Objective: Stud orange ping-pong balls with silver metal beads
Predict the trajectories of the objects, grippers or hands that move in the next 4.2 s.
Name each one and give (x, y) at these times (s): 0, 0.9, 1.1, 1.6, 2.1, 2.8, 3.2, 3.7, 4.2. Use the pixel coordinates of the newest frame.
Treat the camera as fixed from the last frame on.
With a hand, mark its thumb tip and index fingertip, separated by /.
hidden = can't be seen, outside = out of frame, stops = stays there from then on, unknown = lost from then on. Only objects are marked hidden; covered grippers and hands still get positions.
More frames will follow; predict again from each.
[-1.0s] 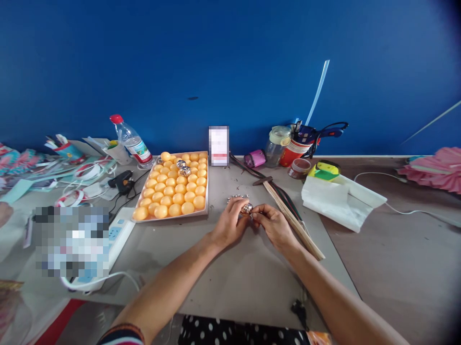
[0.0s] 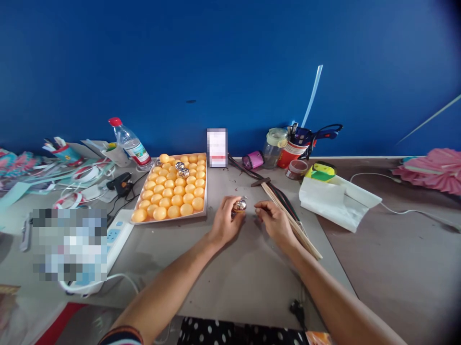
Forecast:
silver-studded orange ping-pong ball: (240, 206) (237, 204) (240, 205) (241, 204) (242, 205) (244, 207) (245, 209) stops
left hand: (242, 211)/(242, 199) (241, 209)/(238, 196) (243, 211)/(241, 197) (243, 210)/(242, 197) (244, 211)/(243, 198) (246, 214)/(246, 200) (245, 215)/(249, 203) stops
right hand: (254, 210)/(253, 210) (252, 221)/(247, 222) (254, 220)/(249, 220) (251, 219)/(244, 221) (251, 217)/(244, 218) (253, 212)/(254, 212) (252, 215)/(253, 214) (251, 215)/(253, 216) (250, 213)/(256, 216)

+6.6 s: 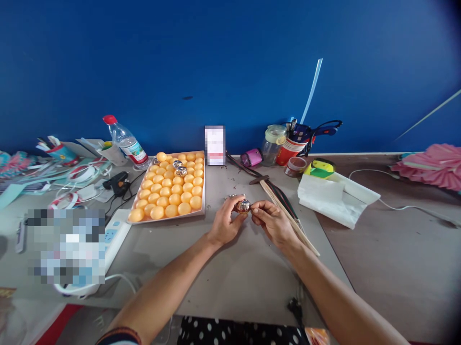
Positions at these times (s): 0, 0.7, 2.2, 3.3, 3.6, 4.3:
left hand: (246, 215)/(245, 199) (245, 215)/(248, 201) (248, 215)/(247, 201) (243, 208)/(239, 197) stops
right hand: (253, 210)/(253, 210) (251, 211)/(255, 213) (255, 206)/(257, 211) (236, 234)/(231, 217) (235, 233)/(229, 219) (253, 209)/(250, 207)

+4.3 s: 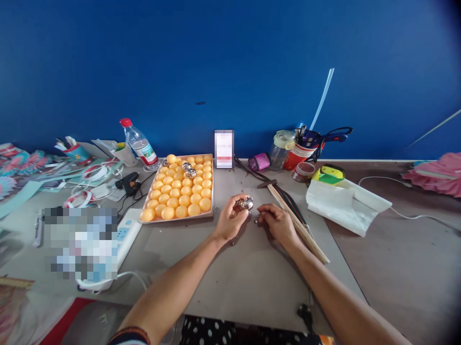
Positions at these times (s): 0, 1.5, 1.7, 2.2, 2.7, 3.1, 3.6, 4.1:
silver-studded orange ping-pong ball: (246, 204) (251, 213) (252, 213) (255, 216) (246, 205) stops
left hand: (250, 211)/(247, 199) (251, 220)/(254, 206) (252, 221)/(256, 208) (255, 223)/(261, 211) (250, 213)/(246, 198) stops
right hand: (262, 212)/(258, 210) (260, 215)/(260, 216) (260, 216)/(261, 217) (259, 215)/(264, 218) (258, 221)/(250, 213) (263, 216)/(255, 213) (267, 215)/(259, 214) (268, 214)/(263, 213)

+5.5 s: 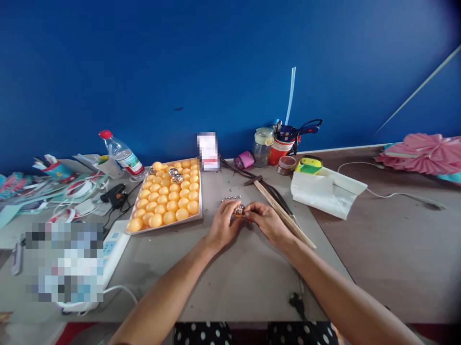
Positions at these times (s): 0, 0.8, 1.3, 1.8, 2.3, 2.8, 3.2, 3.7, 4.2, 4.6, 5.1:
left hand: (240, 216)/(242, 203) (241, 217)/(244, 204) (240, 218)/(245, 205) (240, 219)/(244, 206) (240, 216)/(240, 202) (237, 214)/(238, 200) (237, 213)/(237, 200) (237, 214)/(239, 201) (240, 217)/(244, 203) (241, 219)/(247, 206) (243, 222)/(249, 211)

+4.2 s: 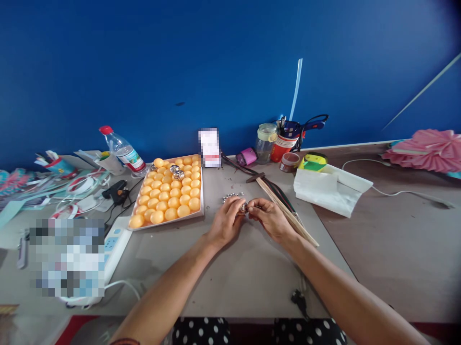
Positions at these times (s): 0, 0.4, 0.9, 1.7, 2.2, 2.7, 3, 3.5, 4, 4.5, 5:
silver-studded orange ping-pong ball: (243, 208) (244, 210) (245, 213) (226, 197) (224, 200) (217, 200) (217, 200) stops
wooden-handled hammer: (285, 209) (285, 209) (285, 209) (280, 205) (265, 206) (254, 216) (254, 217) (257, 217) (260, 217) (255, 220) (260, 217)
left hand: (242, 214)/(247, 201) (243, 216)/(249, 203) (245, 219)/(251, 208) (231, 201)/(226, 191) (222, 196)/(220, 193) (212, 191)/(218, 189) (211, 191)/(219, 191) (210, 190)/(220, 195) (213, 192)/(219, 193) stops
right hand: (248, 208)/(250, 210) (247, 210)/(251, 211) (247, 212)/(253, 213) (274, 201)/(273, 198) (265, 204)/(263, 208) (251, 213)/(255, 220) (252, 212)/(252, 219) (252, 214)/(253, 221) (252, 212)/(253, 220) (248, 216)/(252, 224) (251, 216)/(255, 225)

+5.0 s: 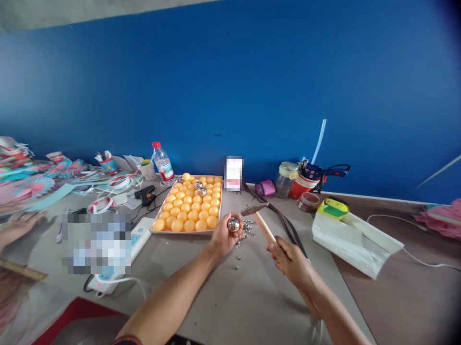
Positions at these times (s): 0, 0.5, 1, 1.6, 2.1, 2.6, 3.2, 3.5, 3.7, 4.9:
wooden-handled hammer: (276, 249) (267, 254) (276, 246) (272, 246) (268, 250) (266, 249) (264, 247) (261, 248) (269, 243) (262, 247)
right hand: (266, 246)/(269, 257) (262, 250)/(272, 263) (267, 246)/(272, 258) (265, 245)/(270, 257) (260, 246)/(264, 256) (259, 246)/(263, 256) (259, 244)/(263, 256) (257, 247)/(265, 257) (260, 243)/(263, 254) (256, 246)/(263, 257)

